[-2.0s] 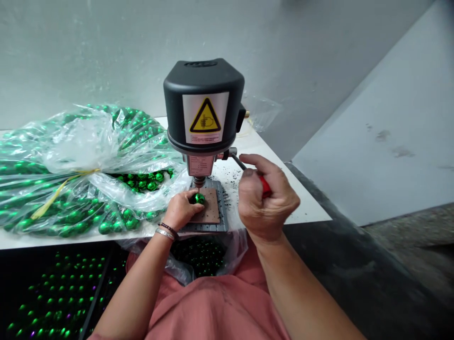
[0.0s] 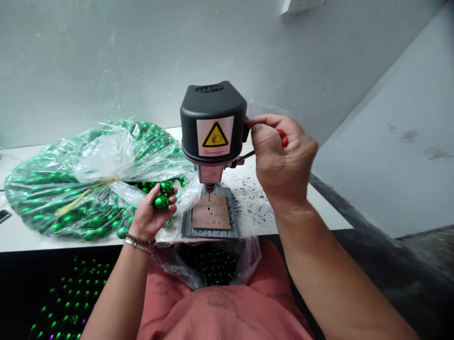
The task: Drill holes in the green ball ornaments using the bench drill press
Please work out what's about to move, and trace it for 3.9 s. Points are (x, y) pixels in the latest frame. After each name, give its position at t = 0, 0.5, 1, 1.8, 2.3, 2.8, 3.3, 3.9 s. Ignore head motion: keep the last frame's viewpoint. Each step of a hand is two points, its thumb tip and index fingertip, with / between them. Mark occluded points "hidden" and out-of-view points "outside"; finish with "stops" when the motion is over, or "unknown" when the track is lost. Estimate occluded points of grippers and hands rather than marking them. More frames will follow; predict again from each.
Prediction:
drill press lever with red handle: (282, 138) (280, 143) (278, 131) (271, 107) (279, 179) (269, 192) (266, 197) (280, 151)
green ball ornament: (167, 188) (198, 214) (204, 207) (208, 205) (209, 205) (209, 205) (209, 206) (208, 211)
green ball ornament: (162, 203) (191, 231) hidden hidden hidden hidden hidden hidden
left hand: (163, 185)/(171, 187) (201, 215)/(200, 213) (208, 212)/(205, 204) (212, 209)/(207, 200) (212, 211)/(210, 206) (213, 211)/(209, 207) (213, 211)/(208, 208) (212, 219)/(210, 207)
right hand: (259, 125)/(246, 126) (259, 130)/(249, 132) (256, 118)/(251, 130) (256, 99)/(269, 120) (259, 169)/(248, 163) (252, 184)/(248, 170) (251, 188)/(249, 176) (259, 137)/(249, 134)

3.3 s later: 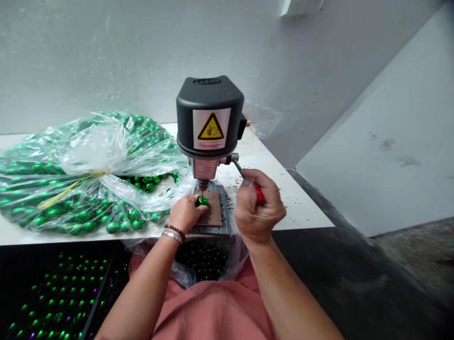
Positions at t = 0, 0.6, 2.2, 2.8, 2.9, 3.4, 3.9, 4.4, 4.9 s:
drill press lever with red handle: (258, 193) (274, 147) (275, 153) (277, 145) (276, 132) (268, 107) (268, 178) (259, 192) (275, 133)
green ball ornament: hidden hidden (193, 208) (201, 201) (202, 202) (202, 202) (202, 202) (203, 202) (202, 207)
left hand: (205, 207)/(202, 204) (204, 215)/(203, 203) (197, 213)/(195, 204) (203, 207)/(205, 201) (205, 207)/(205, 200) (206, 207)/(203, 198) (206, 207)/(203, 198) (206, 207)/(205, 203) (204, 216)/(206, 207)
right hand: (244, 183)/(243, 171) (255, 132)/(245, 129) (255, 139)/(247, 136) (256, 132)/(246, 135) (254, 119)/(245, 132) (246, 99)/(254, 119) (252, 167)/(242, 162) (245, 184)/(240, 171) (252, 123)/(242, 126)

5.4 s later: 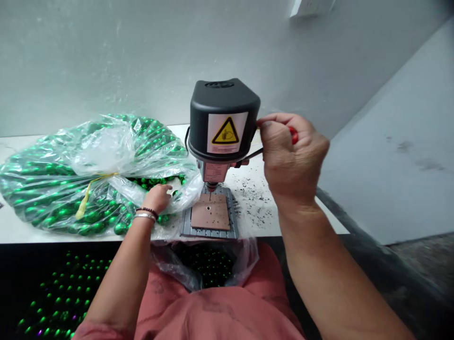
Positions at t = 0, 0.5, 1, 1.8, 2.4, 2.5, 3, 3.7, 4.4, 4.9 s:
drill press lever with red handle: (292, 135) (292, 135) (292, 137) (292, 139) (290, 141) (290, 142) (292, 145) (291, 147) stops
green ball ornament: hidden hidden hidden hidden hidden hidden hidden (175, 180) (174, 190) (194, 207)
green ball ornament: hidden hidden hidden hidden hidden hidden hidden hidden (168, 216) (183, 225)
left hand: (169, 194)/(172, 188) (173, 199)/(179, 181) (168, 189)/(171, 184) (170, 193)/(170, 193) unknown
right hand: (268, 121)/(256, 125) (269, 124)/(257, 125) (267, 124)/(256, 125) (266, 126)/(258, 124) (264, 130)/(258, 125) (265, 130)/(259, 125) (265, 133)/(260, 128) (265, 134)/(260, 131) (267, 137)/(260, 134) (268, 139)/(261, 137)

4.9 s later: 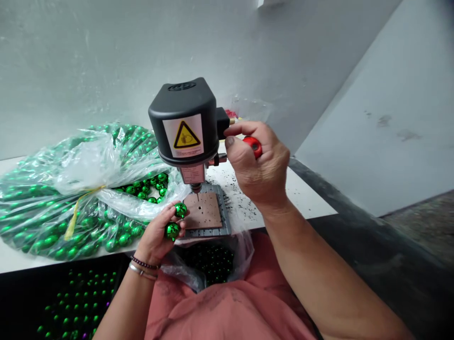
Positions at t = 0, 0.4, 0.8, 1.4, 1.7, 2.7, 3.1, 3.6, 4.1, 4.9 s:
drill press lever with red handle: (252, 146) (252, 146) (252, 147) (253, 148) (253, 166) (247, 195) (252, 171) (253, 153) (253, 153) (253, 128)
green ball ornament: (180, 211) (189, 203) (195, 203) (200, 204) (200, 204) (199, 205) (199, 205) (215, 293) hidden hidden
green ball ornament: (172, 230) hidden hidden hidden hidden hidden hidden (178, 228) (188, 208) (200, 205)
left hand: (177, 207)/(179, 204) (195, 205)/(190, 199) (200, 208)/(197, 201) (204, 210)/(202, 201) (203, 210)/(202, 203) (203, 211)/(202, 203) (202, 211)/(201, 203) (175, 202)/(185, 213) (194, 214)/(188, 201) (206, 212)/(202, 197)
right hand: (229, 138)/(225, 136) (229, 138)/(224, 137) (229, 139)/(226, 135) (230, 142)/(228, 147) (231, 158)/(229, 160) (232, 189)/(227, 180) (234, 165)/(227, 156) (232, 142)/(224, 139) (231, 145)/(226, 140) (228, 120)/(222, 128)

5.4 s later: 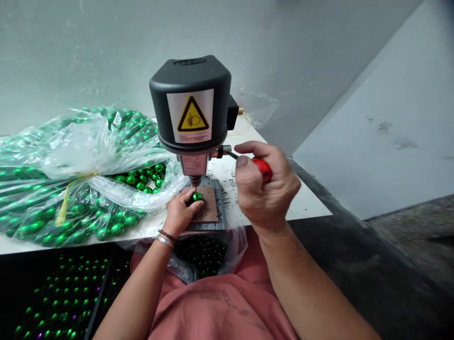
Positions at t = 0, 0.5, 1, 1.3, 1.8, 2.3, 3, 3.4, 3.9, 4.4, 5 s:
drill press lever with red handle: (262, 169) (253, 187) (266, 154) (269, 119) (268, 123) (267, 129) (267, 133) (262, 91) (258, 88) stops
green ball ornament: (197, 197) (197, 198) (197, 198) (197, 223) hidden hidden hidden hidden hidden hidden hidden
green ball ornament: hidden hidden hidden hidden hidden (152, 176) (191, 206) (192, 200) (194, 198) stops
left hand: (203, 202)/(200, 192) (201, 203)/(201, 193) (202, 203)/(201, 196) (201, 230)/(200, 218) (162, 188)/(162, 179) (154, 174)/(154, 167) (192, 211)/(194, 197) (194, 205)/(192, 195) (196, 202)/(197, 193) (195, 202)/(196, 193) (197, 202)/(199, 190)
right hand: (242, 160)/(234, 152) (237, 175)/(232, 166) (242, 146)/(235, 140) (240, 106)/(230, 113) (241, 111)/(231, 112) (241, 118)/(234, 117) (244, 121)/(237, 125) (240, 82)/(251, 108) (238, 77)/(251, 101) (241, 75)/(252, 100) (237, 76)/(250, 100)

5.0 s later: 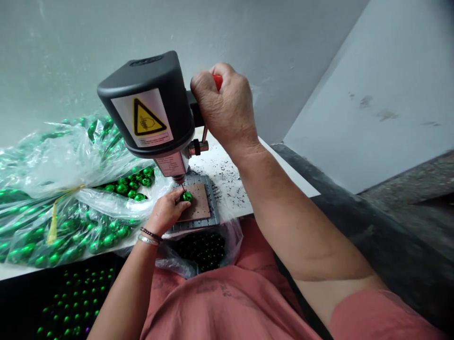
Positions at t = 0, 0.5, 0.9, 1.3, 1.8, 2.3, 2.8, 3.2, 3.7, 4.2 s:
drill press lever with red handle: (217, 82) (228, 123) (230, 160) (226, 178) (225, 181) (223, 143) (225, 146) (225, 148) (228, 101) (223, 84)
green ball ornament: (187, 196) (188, 197) (187, 197) (188, 198) (187, 198) (184, 206) hidden hidden hidden hidden
green ball ornament: hidden hidden hidden hidden hidden hidden (173, 218) (173, 211) (178, 199) (185, 198)
left hand: (188, 202)/(189, 189) (191, 204)/(190, 198) (191, 202)/(190, 201) (191, 203)/(191, 200) (190, 203)/(190, 200) (189, 213)/(189, 205) (158, 201)/(175, 207) (180, 214)/(174, 205) (183, 204)/(179, 190) (189, 203)/(185, 190)
right hand: (195, 74)/(212, 96) (200, 111)/(203, 128) (201, 135)/(212, 170) (214, 164)/(210, 180) (214, 177)/(212, 187) (207, 114)/(208, 146) (207, 119)/(209, 146) (207, 125)/(209, 149) (201, 79)/(212, 115) (201, 64)/(209, 99)

